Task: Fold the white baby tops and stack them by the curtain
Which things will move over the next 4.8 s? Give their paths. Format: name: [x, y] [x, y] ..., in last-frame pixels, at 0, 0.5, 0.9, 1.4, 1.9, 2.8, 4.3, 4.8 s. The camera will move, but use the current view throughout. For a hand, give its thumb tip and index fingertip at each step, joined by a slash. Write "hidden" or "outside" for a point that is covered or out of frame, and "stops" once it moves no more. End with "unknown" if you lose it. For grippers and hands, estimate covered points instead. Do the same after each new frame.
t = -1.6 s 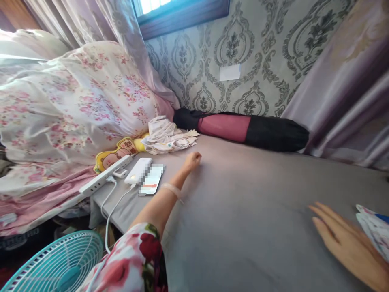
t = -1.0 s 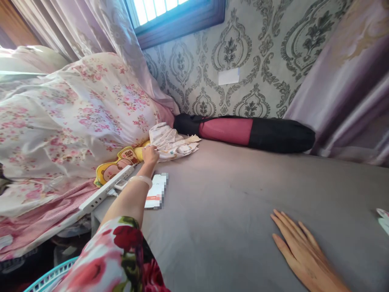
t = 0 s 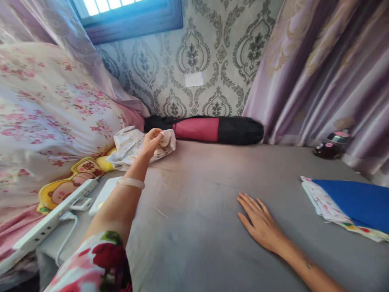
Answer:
white long-sleeved baby top with pastel dots: [163, 144] [227, 176] [234, 182] [229, 177] [240, 172] [233, 153] [220, 201] [219, 190]
left hand: [164, 135]/[163, 134] [231, 165]/[229, 163] [223, 174]/[220, 173] [209, 164]/[207, 166] [198, 131]/[197, 131] [200, 123]/[202, 123] [202, 163]/[201, 163] [202, 158]/[201, 160]
right hand: [240, 215]/[236, 200] [242, 170]/[237, 161] [247, 166]/[244, 168] [249, 162]/[248, 162] [302, 131]/[282, 132] [274, 122]/[271, 124] [239, 169]/[241, 169] [237, 161]/[238, 162]

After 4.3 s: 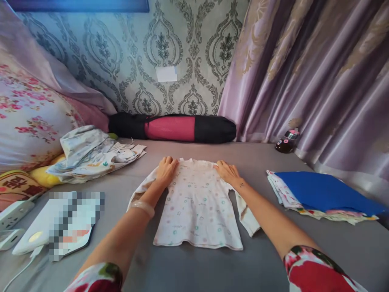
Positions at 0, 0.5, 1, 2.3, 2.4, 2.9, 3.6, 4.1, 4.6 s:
white long-sleeved baby top with pastel dots: [197, 202] [196, 191] [198, 190] [197, 184] [196, 185] [196, 184] [194, 184] [193, 187] [192, 188]
left hand: [178, 164]/[177, 164] [178, 158]/[177, 160] [188, 157]/[185, 159] [225, 174]/[224, 167] [225, 174]/[224, 167] [223, 172]/[223, 166] [226, 175]/[216, 166] [217, 193]/[209, 179] [151, 177]/[146, 171]
right hand: [215, 167]/[217, 167] [213, 159]/[214, 159] [206, 158]/[209, 157] [257, 185]/[251, 181] [252, 187]/[250, 183] [261, 168]/[265, 168] [225, 161]/[221, 161] [201, 163]/[204, 157] [199, 163]/[200, 156]

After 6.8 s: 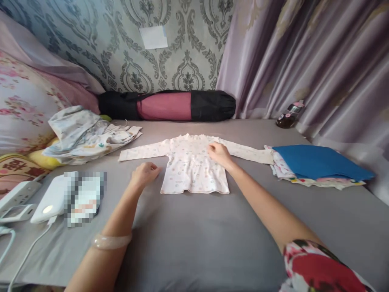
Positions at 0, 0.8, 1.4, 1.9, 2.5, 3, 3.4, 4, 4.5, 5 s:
left hand: [162, 171]/[158, 175] [165, 182]/[161, 186] [169, 167]/[163, 167] unknown
right hand: [208, 148]/[205, 150] [226, 185]/[231, 192] [225, 171]/[227, 175] [221, 156]/[221, 155] [225, 160]/[219, 157] [204, 163]/[208, 154] [204, 164]/[204, 155] [204, 137]/[201, 137] [203, 136]/[202, 134] [187, 135]/[186, 135]

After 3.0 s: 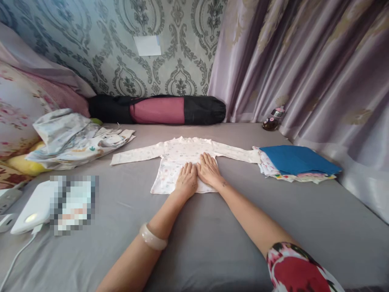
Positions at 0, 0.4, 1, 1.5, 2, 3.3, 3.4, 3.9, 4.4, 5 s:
right hand: [198, 164]/[201, 155] [198, 165]/[198, 157] [197, 139]/[195, 139] [196, 138]/[195, 137] [181, 138]/[180, 138] [212, 183]/[204, 180] [225, 167]/[218, 168] [258, 155]/[260, 153] [247, 132]/[247, 132] [251, 127]/[252, 127]

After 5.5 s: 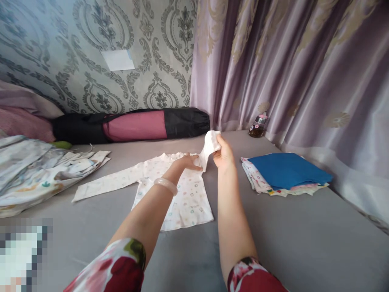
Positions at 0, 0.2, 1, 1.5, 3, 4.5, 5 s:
left hand: [203, 171]/[198, 155] [200, 166]/[195, 155] [161, 166]/[161, 163] [157, 171]/[160, 168] [156, 173]/[160, 173] [141, 171]/[145, 165] [137, 171]/[141, 167]
right hand: [217, 133]/[217, 135] [208, 135]/[208, 136] [163, 175]/[157, 171] [178, 168]/[183, 160] [182, 160]/[191, 153] [156, 166]/[159, 157] [147, 167]/[149, 160]

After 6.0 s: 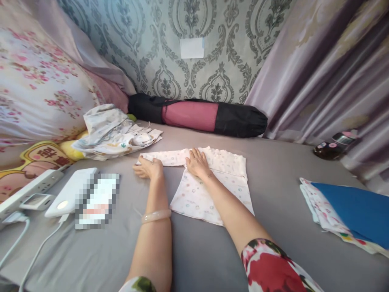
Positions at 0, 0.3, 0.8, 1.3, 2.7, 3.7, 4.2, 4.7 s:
left hand: [153, 159]/[143, 157] [153, 162]/[142, 160] [155, 145]/[154, 142] [176, 135]/[177, 131] [199, 161]/[198, 156] [208, 163]/[207, 157] [206, 163]/[203, 155] [205, 161]/[201, 154]
right hand: [186, 158]/[189, 151] [187, 160]/[190, 151] [185, 166]/[189, 151] [189, 160]/[189, 148] [247, 155]/[243, 154] [211, 166]/[210, 157] [216, 163]/[217, 156] [229, 163]/[236, 158]

